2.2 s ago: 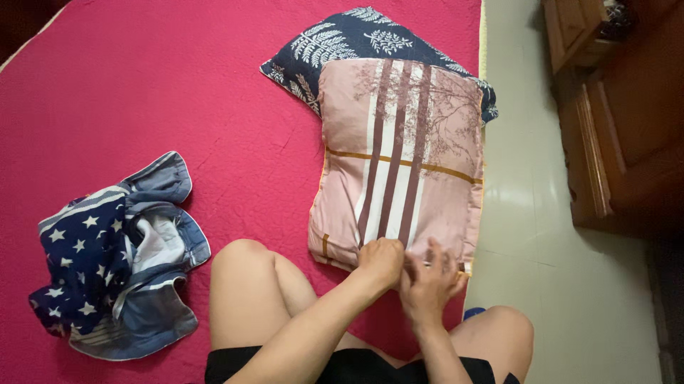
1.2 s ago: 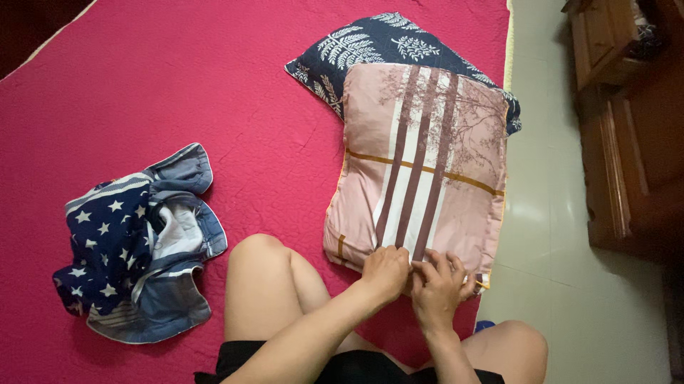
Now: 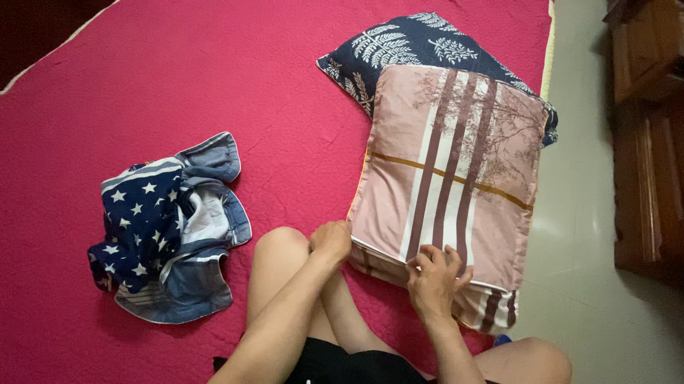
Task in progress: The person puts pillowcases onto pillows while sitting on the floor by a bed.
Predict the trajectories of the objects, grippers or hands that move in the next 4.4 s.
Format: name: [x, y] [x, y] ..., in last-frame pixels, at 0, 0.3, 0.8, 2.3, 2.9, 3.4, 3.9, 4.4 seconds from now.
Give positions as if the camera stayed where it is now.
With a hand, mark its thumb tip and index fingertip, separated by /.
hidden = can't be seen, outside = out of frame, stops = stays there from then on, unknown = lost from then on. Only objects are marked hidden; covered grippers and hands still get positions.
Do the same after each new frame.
pink striped pillowcase: [449, 187] [451, 182] [450, 184] [452, 178] [446, 173] [455, 179] [445, 173] [443, 163]
white pillow: hidden hidden hidden [419, 261] [405, 232] [412, 244] [399, 242] [384, 236]
left hand: [343, 228]/[343, 232] [348, 230]/[347, 228] [348, 225]/[346, 224] [362, 221]/[369, 209] [360, 190]/[358, 189] [367, 227]/[366, 230] [396, 237]/[398, 244] [409, 239]/[411, 248]
right hand: [411, 268]/[409, 267] [395, 255]/[398, 250] [386, 244]/[388, 242] [420, 253]/[418, 257] [407, 233]/[395, 236] [409, 254]/[406, 254] [429, 264]/[417, 267] [461, 275]/[461, 271]

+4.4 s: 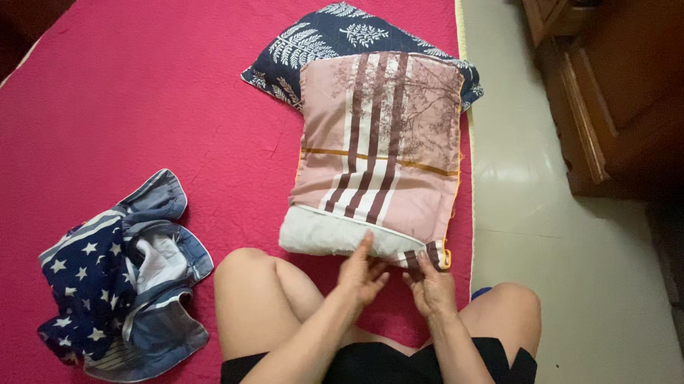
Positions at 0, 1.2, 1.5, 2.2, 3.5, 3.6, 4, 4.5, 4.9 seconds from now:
white pillow: [342, 235] [345, 242] [363, 250] [360, 248] [405, 253] [412, 251] [413, 252] [416, 268] [411, 267]
left hand: [365, 232]/[371, 240] [405, 248]/[407, 250] [403, 278]/[402, 273] [381, 257]/[385, 258] [333, 233]/[328, 229] [341, 231]/[342, 226] [338, 225]/[337, 227] [352, 226]/[317, 211] [378, 252]/[372, 229]
right hand: [422, 253]/[422, 249] [420, 233]/[422, 232] [434, 208]/[442, 211] [405, 248]/[418, 242] [353, 296]/[342, 235] [347, 283]/[336, 230] [361, 279]/[347, 250] [346, 320]/[344, 277] [389, 263]/[389, 250]

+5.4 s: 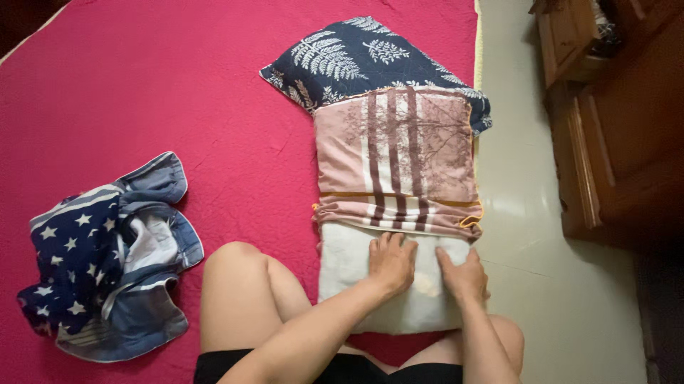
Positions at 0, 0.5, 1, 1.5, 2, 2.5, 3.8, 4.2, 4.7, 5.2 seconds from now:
pink striped pillowcase: [395, 161] [391, 158] [375, 160] [368, 163] [376, 158] [388, 162] [380, 160] [380, 160] [372, 159] [371, 160]
white pillow: [395, 277] [386, 276] [386, 273] [386, 280] [392, 271] [412, 265] [411, 263] [404, 259] [389, 247] [383, 251]
left hand: [411, 258]/[415, 245] [448, 213]/[448, 206] [430, 181]/[421, 178] [420, 176]/[405, 165] [355, 213]/[338, 198] [330, 222]/[328, 227] [325, 199]/[321, 196] [335, 198]/[330, 194] [310, 182]/[306, 182] [322, 201]/[319, 199]
right hand: [440, 252]/[469, 248] [415, 262]/[438, 241] [408, 251]/[435, 238] [413, 252]/[417, 217] [398, 237]/[407, 210] [333, 262]/[344, 227] [325, 254]/[337, 207] [344, 234]/[347, 209] [345, 251]/[335, 231] [319, 226]/[331, 190]

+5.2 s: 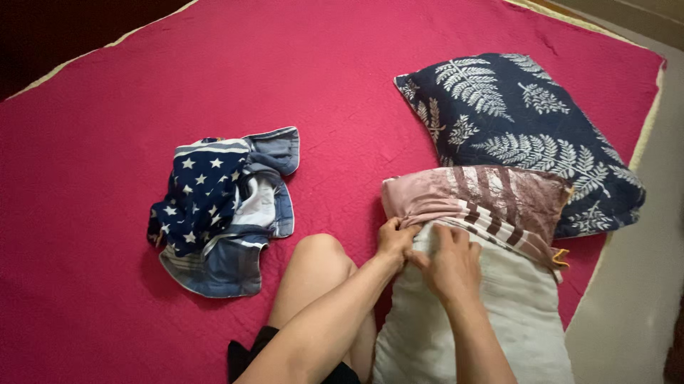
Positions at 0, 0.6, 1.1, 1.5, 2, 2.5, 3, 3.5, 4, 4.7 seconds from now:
pink striped pillowcase: [481, 205] [471, 197] [474, 202] [463, 194] [471, 190] [461, 194] [450, 199] [421, 203] [397, 200] [435, 203]
white pillow: [476, 309] [473, 309] [474, 320] [460, 314] [461, 317] [469, 319] [465, 321] [469, 313] [473, 307] [469, 295]
left hand: [416, 226]/[412, 223] [402, 202]/[396, 200] [434, 227]/[440, 209] [471, 258]/[473, 250] [531, 248]/[534, 215] [509, 204]/[511, 196] [509, 208]/[506, 212] [515, 182]/[496, 184] [472, 176]/[456, 168] [459, 182]/[450, 184]
right hand: [414, 254]/[439, 223] [430, 262]/[425, 249] [421, 268]/[421, 258] [492, 260]/[529, 252] [498, 265]/[507, 259] [476, 287]/[491, 265] [481, 240]/[492, 235] [478, 253]/[508, 246] [508, 249]/[518, 214] [466, 224]/[505, 173]

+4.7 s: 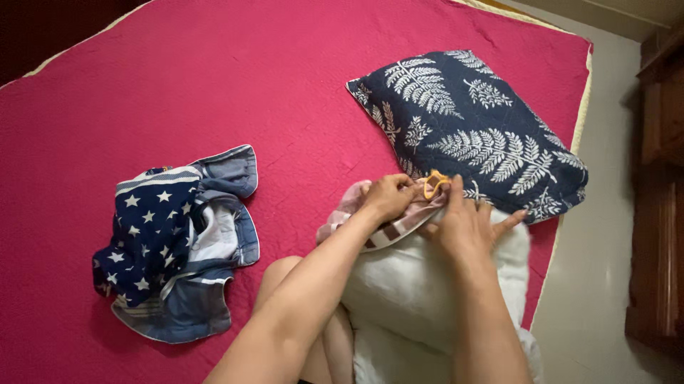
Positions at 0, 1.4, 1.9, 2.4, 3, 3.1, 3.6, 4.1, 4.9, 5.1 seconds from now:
pink striped pillowcase: [393, 218] [356, 189] [294, 196] [329, 211] stops
white pillow: [436, 309] [422, 267] [425, 237] [421, 245] [429, 252] [428, 250] [487, 322] stops
navy star-patterned pillowcase: [147, 235] [147, 235] [147, 235] [147, 235] [147, 235] [147, 235] [147, 235] [241, 173] [448, 249] [439, 239]
blue plaid quilted pillowcase: [212, 247] [212, 247] [212, 247] [212, 247] [212, 247] [212, 247] [212, 247] [169, 246] [287, 252] [277, 249]
left hand: [418, 189]/[410, 191] [360, 167]/[358, 167] [334, 174]/[276, 165] [376, 250]/[357, 227] [405, 297]/[383, 269] [396, 283]/[381, 266] [223, 211]/[177, 194] [299, 181]/[295, 175] [407, 268]/[377, 246] [353, 241]/[309, 225]
right hand: [428, 232]/[459, 178] [388, 191]/[418, 168] [401, 174]/[403, 161] [366, 326]/[377, 284] [400, 314]/[403, 302] [396, 312]/[401, 300] [264, 244]/[262, 231] [314, 198]/[299, 203] [439, 292]/[447, 269] [417, 290]/[422, 261]

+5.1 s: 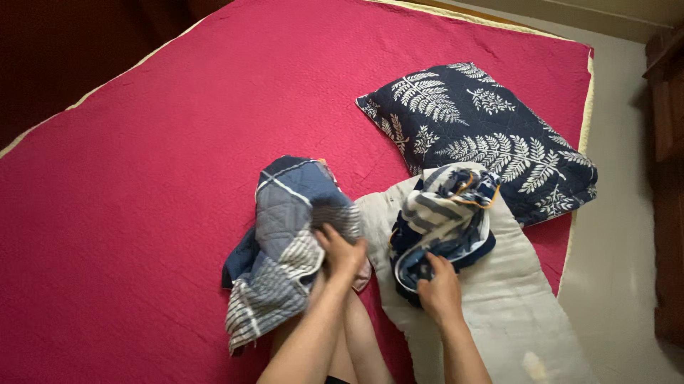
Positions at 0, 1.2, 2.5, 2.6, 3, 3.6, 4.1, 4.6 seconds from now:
pink striped pillowcase: [361, 277] [361, 277] [361, 277] [361, 277] [361, 277] [361, 277] [323, 190] [279, 190]
white pillow: [492, 304] [492, 304] [521, 328] [486, 326] stops
navy star-patterned pillowcase: [445, 229] [448, 199] [414, 226] [415, 226] [421, 220] [471, 205] [432, 204] [387, 214]
blue plaid quilted pillowcase: [291, 247] [262, 233] [262, 233] [262, 233] [262, 233] [262, 233] [265, 215] [213, 214]
left hand: [363, 238]/[321, 225] [423, 202]/[440, 186] [419, 286]/[427, 280] [416, 289]/[421, 282] [418, 268]/[419, 260] [409, 239]/[409, 222] [339, 194]/[318, 183] [362, 175]/[349, 174]
right hand: [427, 281]/[430, 254] [467, 264]/[472, 263] [514, 370]/[508, 365] [499, 348]/[495, 336] [435, 268]/[426, 246] [424, 228]/[417, 207] [368, 202]/[363, 187] [403, 180]/[412, 180]

